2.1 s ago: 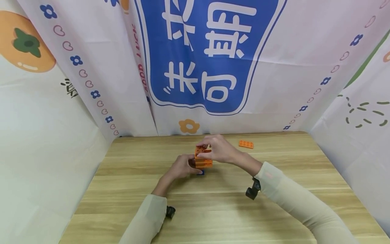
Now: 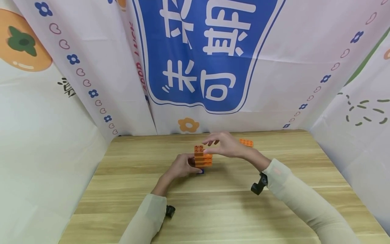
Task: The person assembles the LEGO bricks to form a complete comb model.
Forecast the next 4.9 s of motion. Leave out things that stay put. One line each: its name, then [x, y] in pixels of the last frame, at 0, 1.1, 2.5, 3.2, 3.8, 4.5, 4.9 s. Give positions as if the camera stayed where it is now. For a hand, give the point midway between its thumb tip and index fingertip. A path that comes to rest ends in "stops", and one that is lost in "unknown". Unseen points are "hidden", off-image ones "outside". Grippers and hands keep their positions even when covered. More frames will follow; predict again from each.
flat orange LEGO plate: [247, 142] [247, 142] [246, 143] [245, 144] [243, 141] [237, 141] [231, 143]
right hand: [197, 148] [230, 142] [236, 143] [235, 144] [233, 142] [226, 142] [219, 144]

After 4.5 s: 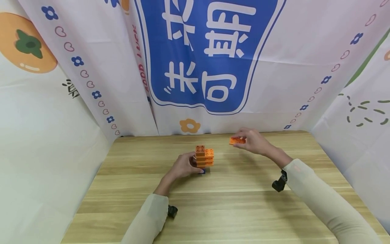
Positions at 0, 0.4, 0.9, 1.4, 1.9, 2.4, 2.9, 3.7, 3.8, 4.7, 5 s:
flat orange LEGO plate: [238, 141] [232, 143] [224, 143] [216, 144] [208, 146] [205, 146] stops
right hand: [227, 143] [220, 145] [213, 146] [204, 146] [197, 148] [194, 150] [193, 149] [194, 150] [194, 150] [198, 149] [201, 150]

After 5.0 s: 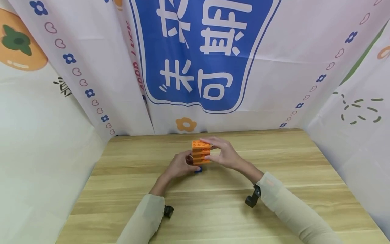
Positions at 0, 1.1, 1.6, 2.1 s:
flat orange LEGO plate: [201, 144] [203, 132] [202, 135] [202, 137]
left hand: [194, 163] [194, 152] [194, 152] [195, 156]
right hand: [197, 149] [199, 138] [200, 140] [200, 142]

